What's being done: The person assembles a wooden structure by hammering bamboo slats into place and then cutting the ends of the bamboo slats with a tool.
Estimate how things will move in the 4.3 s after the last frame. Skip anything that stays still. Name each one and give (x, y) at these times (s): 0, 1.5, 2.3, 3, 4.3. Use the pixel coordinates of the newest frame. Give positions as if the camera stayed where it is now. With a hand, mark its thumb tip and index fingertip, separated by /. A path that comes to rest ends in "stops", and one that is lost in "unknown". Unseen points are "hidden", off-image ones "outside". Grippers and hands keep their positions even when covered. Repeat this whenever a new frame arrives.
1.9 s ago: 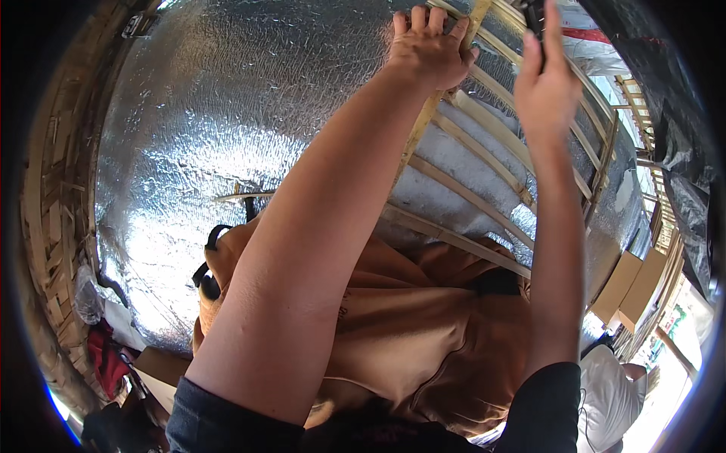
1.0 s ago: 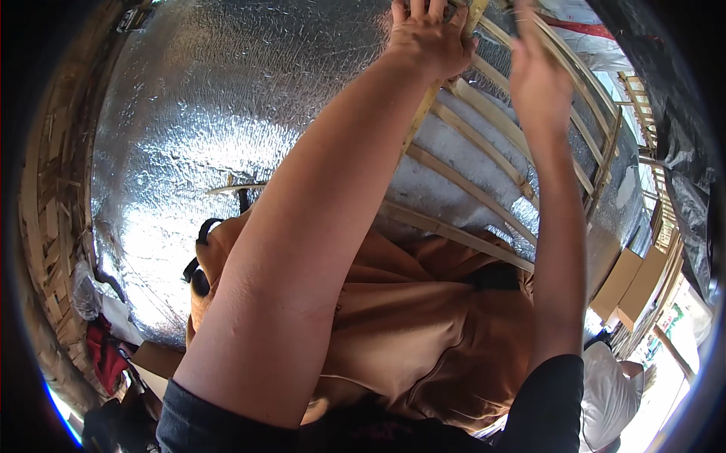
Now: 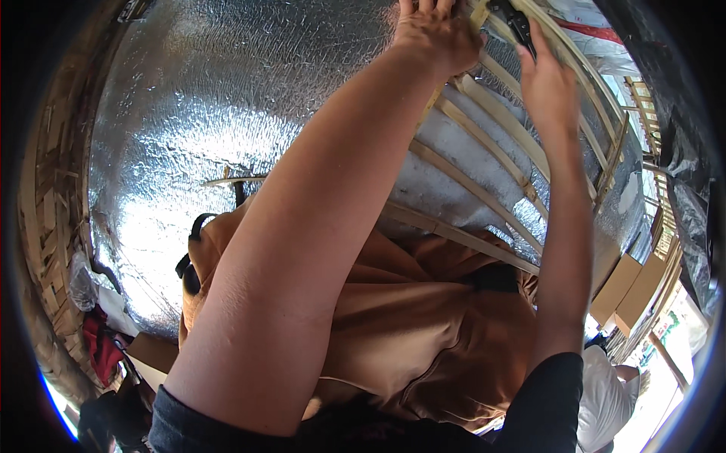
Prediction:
black multi-tool claw hammer: (516, 23) (522, 10) (522, 21) (530, 27) (561, 39)
right hand: (525, 48)/(538, 24) (541, 18)/outside (537, 12)/outside (534, 34)/(542, 3) (551, 43)/(564, 14)

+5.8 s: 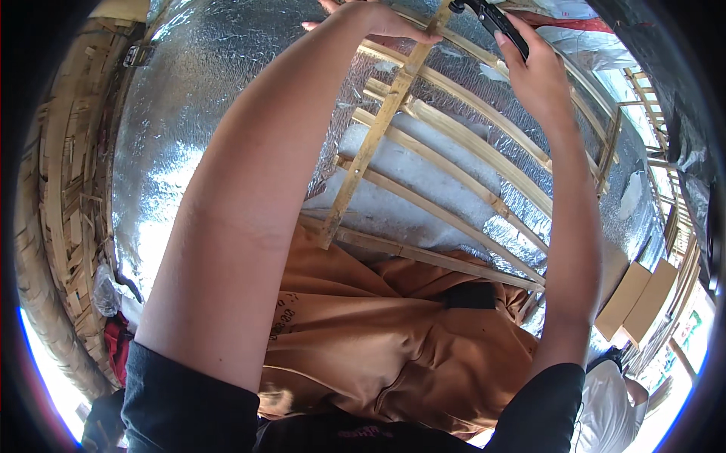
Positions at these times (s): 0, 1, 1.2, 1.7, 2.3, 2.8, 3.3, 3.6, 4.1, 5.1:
black multi-tool claw hammer: (496, 22) (505, 21) (533, 17) (544, 31) (481, 29) (478, 34) (480, 43) (501, 21) (537, 17) (526, 131)
right hand: (497, 33)/(506, 15) (494, 30)/(511, 2) (481, 41)/(495, 17) (503, 44)/(517, 20) (496, 43)/(515, 31) (506, 30)/(530, 18) (492, 48)/(505, 26) (509, 34)/(525, 18) (526, 31)/(536, 29) (531, 159)/(537, 146)

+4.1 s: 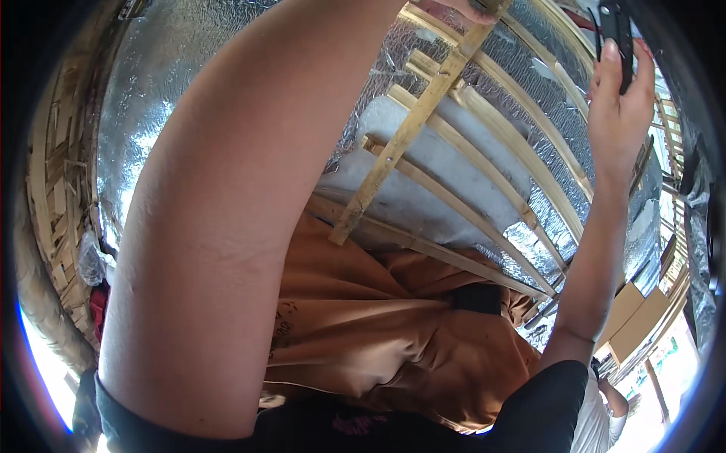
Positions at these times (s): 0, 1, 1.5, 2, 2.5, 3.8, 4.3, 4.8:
black multi-tool claw hammer: (616, 31) (573, 138) (533, 287) (543, 283) (560, 261) (550, 258) (551, 251) (587, 251)
right hand: (604, 40)/(609, 40) (574, 171)/(578, 155) (527, 319)/(544, 293) (536, 310)/(549, 287) (555, 287)/(560, 269) (549, 279)/(560, 259) (548, 275)/(559, 254) (578, 272)/(586, 257)

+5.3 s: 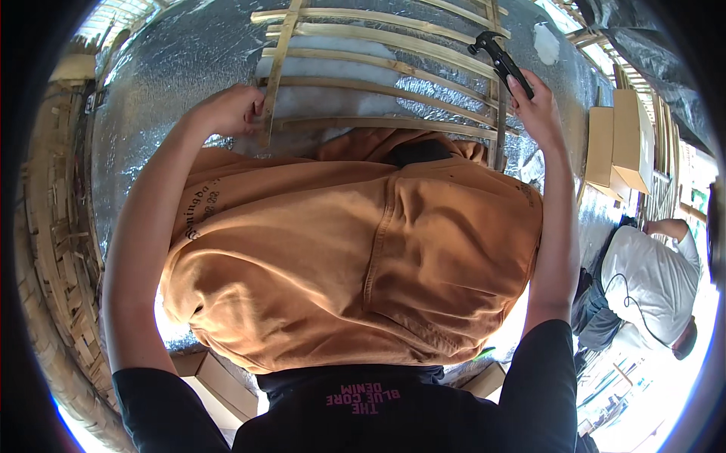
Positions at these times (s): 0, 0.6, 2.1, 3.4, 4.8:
black multi-tool claw hammer: (504, 63) (565, 118) (525, 101) (538, 117) (546, 123)
left hand: (249, 129)/(253, 113) (405, 117)/(408, 110) (419, 108)/(430, 98) (436, 115)/(445, 105) (438, 119)/(448, 113)
right hand: (507, 78)/(509, 77) (560, 133)/(556, 133) (518, 110)/(512, 104) (536, 125)/(528, 121) (547, 130)/(539, 126)

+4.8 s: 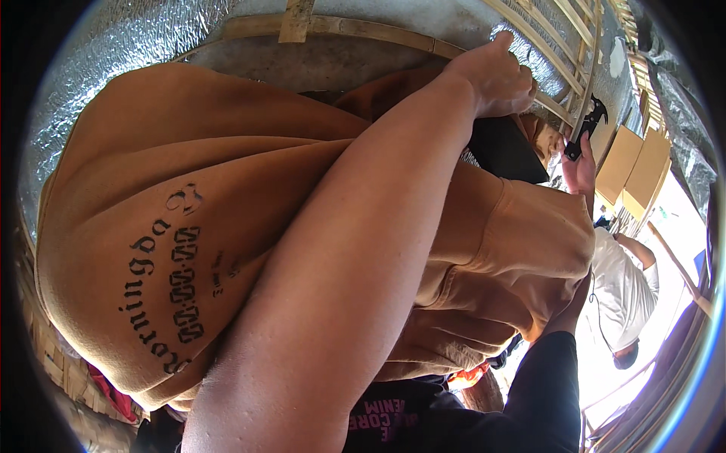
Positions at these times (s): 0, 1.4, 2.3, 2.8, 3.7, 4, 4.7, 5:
black multi-tool claw hammer: (588, 127) (586, 124) (588, 126) (623, 146) (617, 148) (605, 145) (602, 146) (611, 148)
right hand: (586, 135)/(578, 126) (584, 131)/(577, 123) (585, 133)/(577, 124) (616, 161)/(610, 160) (610, 164)/(603, 169) (601, 162)/(596, 172) (595, 160)/(592, 168) (605, 165)/(599, 171)

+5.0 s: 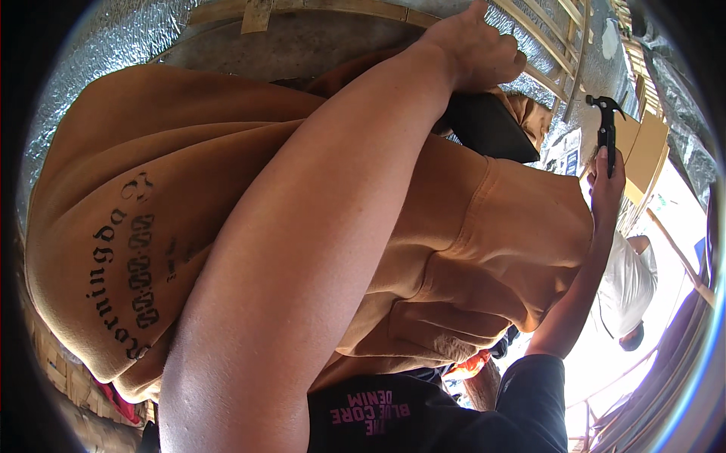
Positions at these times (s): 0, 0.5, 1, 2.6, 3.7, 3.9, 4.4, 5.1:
black multi-tool claw hammer: (607, 130) (621, 134) (600, 132) (596, 138) (590, 131) stops
left hand: (504, 61)/(502, 53) (506, 64)/(507, 53) (501, 64)/(507, 49) (497, 65)/(509, 51) (493, 60)/(506, 46) stops
right hand: (601, 147)/(596, 154) (608, 151)/(604, 157) (593, 146)/(590, 149) (586, 151)/(582, 155) (584, 145)/(581, 152) (583, 145)/(580, 150) (582, 145)/(580, 147) (585, 147)/(585, 144)

